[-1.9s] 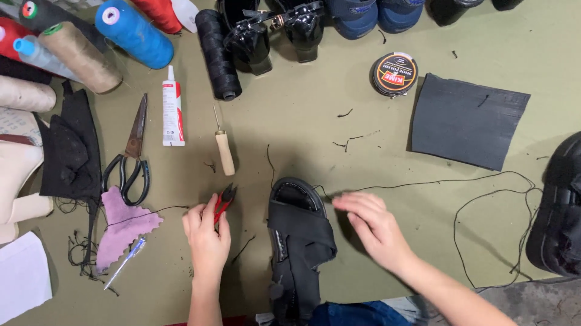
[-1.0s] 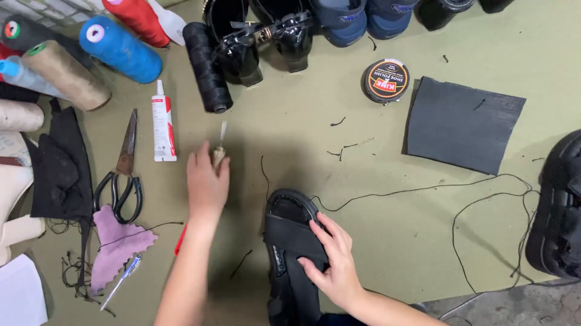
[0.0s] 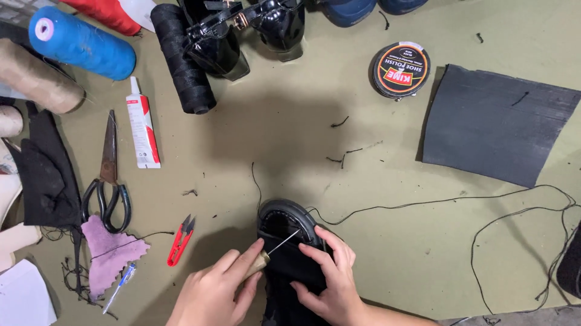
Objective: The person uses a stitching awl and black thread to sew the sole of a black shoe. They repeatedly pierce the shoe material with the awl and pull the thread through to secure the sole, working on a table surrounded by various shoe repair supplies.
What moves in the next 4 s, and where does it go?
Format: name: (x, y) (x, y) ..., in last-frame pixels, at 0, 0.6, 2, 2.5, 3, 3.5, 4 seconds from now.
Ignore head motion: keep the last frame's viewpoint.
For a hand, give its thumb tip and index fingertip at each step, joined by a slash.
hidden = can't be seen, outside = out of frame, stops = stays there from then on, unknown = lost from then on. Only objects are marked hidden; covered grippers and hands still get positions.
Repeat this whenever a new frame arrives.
wooden-handled stitching awl: (261, 259) (263, 257) (276, 247) (279, 244) (286, 238) (264, 281) (221, 311)
black strapped sandal: (292, 266) (293, 266) (292, 265) (293, 265) (294, 266) (290, 291) (267, 322)
long black thread: (454, 198) (454, 198) (454, 198) (454, 198) (454, 198) (455, 199) (346, 213)
left hand: (253, 276)/(259, 241) (243, 267)/(270, 241) (273, 261)/(274, 230) (276, 255)/(276, 234) (283, 246)/(280, 248) (257, 290)/(265, 269) (218, 320)/(232, 290)
right hand: (294, 281)/(301, 248) (295, 280)/(301, 251) (301, 280)/(302, 254) (301, 280)/(302, 255) (302, 281)/(301, 256) (342, 267)/(327, 221) (367, 311)/(351, 304)

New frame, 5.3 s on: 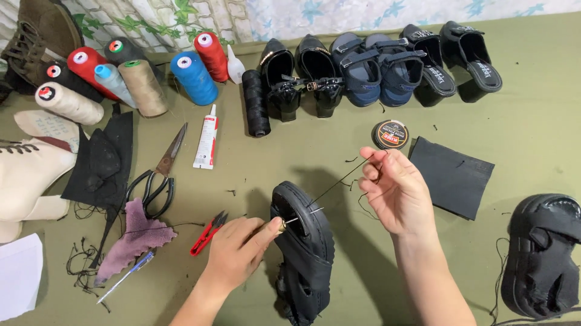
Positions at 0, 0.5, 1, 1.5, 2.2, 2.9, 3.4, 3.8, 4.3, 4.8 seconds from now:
wooden-handled stitching awl: (277, 226) (284, 224) (284, 224) (284, 224) (286, 217) (288, 217) (292, 217) stops
black strapped sandal: (304, 252) (310, 250) (309, 251) (308, 250) (314, 226) (316, 226) (317, 226) (319, 224) stops
long black thread: (361, 167) (352, 207) (333, 198) (324, 198) (418, 230) (419, 230) (419, 229) (423, 230) (357, 162) (351, 161)
left hand: (270, 228)/(279, 221) (277, 226)/(287, 218) (279, 226)/(287, 218) (277, 230)/(283, 218) (287, 223)/(281, 205) (287, 225)/(283, 207) (291, 226)/(285, 208) (291, 226)/(285, 208) (293, 225)/(288, 207) (291, 222)/(289, 204)
right hand: (386, 158)/(378, 158) (350, 188)/(342, 188) (336, 208)/(348, 193) (338, 212)/(338, 200) (346, 196)/(330, 188) (342, 198)/(332, 190) (336, 196)/(332, 189) (339, 190)/(335, 181) (378, 147)/(380, 157) (381, 121)/(378, 130)

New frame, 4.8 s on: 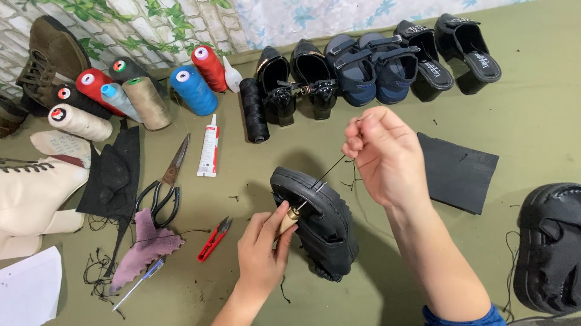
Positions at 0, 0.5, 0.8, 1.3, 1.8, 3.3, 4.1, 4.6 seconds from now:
wooden-handled stitching awl: (290, 216) (289, 215) (289, 215) (289, 215) (288, 216) (286, 216) (279, 224) (275, 233)
black strapped sandal: (320, 225) (318, 224) (318, 224) (318, 224) (317, 225) (311, 227) (303, 228) (299, 232)
long black thread: (343, 160) (357, 218) (364, 218) (363, 216) (363, 220) (413, 255) stops
left hand: (288, 224)/(284, 206) (288, 223)/(283, 204) (288, 225)/(282, 205) (288, 224)/(282, 205) (286, 224)/(281, 207) (290, 230)/(282, 208) (277, 238)/(283, 237) (276, 250)/(277, 239)
right hand: (366, 120)/(363, 129) (333, 175)/(328, 172) (331, 182)/(334, 166) (335, 174)/(346, 153) (331, 186)/(334, 170) (309, 207)/(318, 188) (303, 201)/(312, 186) (300, 205)/(305, 189)

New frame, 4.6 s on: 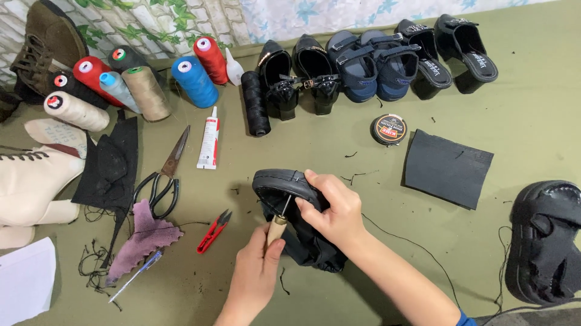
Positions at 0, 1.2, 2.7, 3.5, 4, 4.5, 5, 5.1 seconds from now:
wooden-handled stitching awl: (278, 225) (282, 229) (278, 234) (292, 232) (296, 229) (302, 231) stops
black strapped sandal: (303, 223) (306, 222) (304, 221) (324, 208) (325, 212) (327, 212) (333, 213) (333, 213)
left hand: (279, 241)/(280, 231) (271, 237)/(294, 245) (277, 245)/(285, 244) (292, 245)/(295, 237) (296, 243)/(300, 232) (302, 244)/(305, 239) (305, 241)/(308, 233) (304, 243)/(307, 234)
right hand: (304, 196)/(310, 181) (305, 194)/(312, 174) (305, 195)/(309, 175) (338, 180)/(343, 164) (330, 190)/(345, 172) (335, 180)/(349, 173) (344, 182)/(357, 175) (343, 182)/(357, 175)

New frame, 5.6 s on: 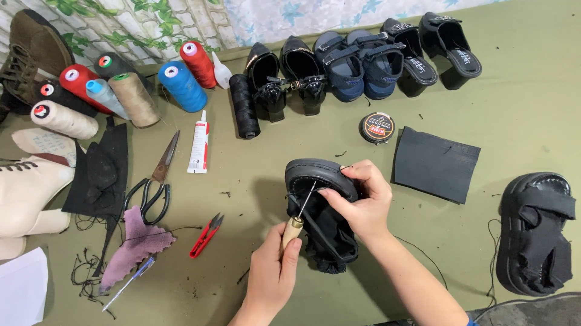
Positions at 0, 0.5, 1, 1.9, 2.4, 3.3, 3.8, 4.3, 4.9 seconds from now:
wooden-handled stitching awl: (294, 226) (293, 228) (296, 234) (297, 237) (292, 231) (299, 240) (224, 221) (276, 198) (275, 210)
black strapped sandal: (323, 216) (321, 216) (322, 216) (321, 218) (318, 219) (319, 220) (321, 243) (321, 258) (303, 269)
long black thread: (418, 248) (418, 248) (418, 248) (418, 248) (418, 248) (418, 248) (418, 248) (414, 225) (388, 218)
left hand: (294, 242)/(297, 230) (292, 243)/(293, 229) (297, 247)/(295, 234) (298, 251)/(295, 234) (293, 246)/(292, 231) (299, 254)/(301, 241) (246, 224)/(248, 228) (293, 210)/(286, 211) (295, 232)/(295, 210)
right hand: (323, 190)/(344, 176) (332, 187)/(343, 178) (339, 188)/(344, 174) (324, 192)/(338, 176) (325, 190)/(336, 179) (335, 189)/(335, 179) (338, 198)/(365, 184) (350, 234)/(345, 227) (342, 236)/(342, 250)

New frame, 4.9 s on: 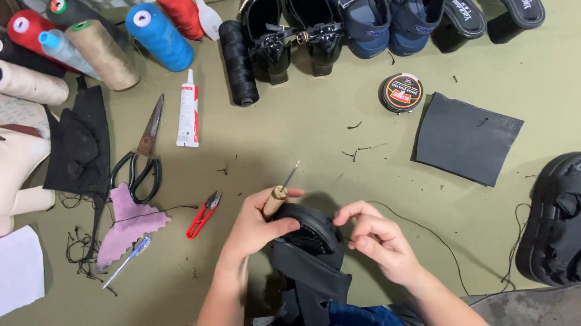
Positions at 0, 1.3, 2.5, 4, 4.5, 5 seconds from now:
wooden-handled stitching awl: (277, 197) (299, 211) (281, 196) (310, 209) (309, 209) (300, 209)
black strapped sandal: (309, 265) (314, 247) (330, 227) (339, 228) (338, 229) (333, 236)
long black thread: (418, 224) (423, 224) (434, 218) (447, 229) (455, 234) (428, 232)
left hand: (299, 224)/(300, 197) (301, 211)/(305, 189) (310, 206)/(307, 207) (328, 202)/(330, 207) (327, 203)/(329, 208) (323, 206)/(324, 211)
right hand: (357, 238)/(355, 250) (339, 212)/(336, 208) (385, 190)/(384, 207) (420, 215)/(420, 233) (434, 210)/(432, 231) (375, 215)/(383, 188)

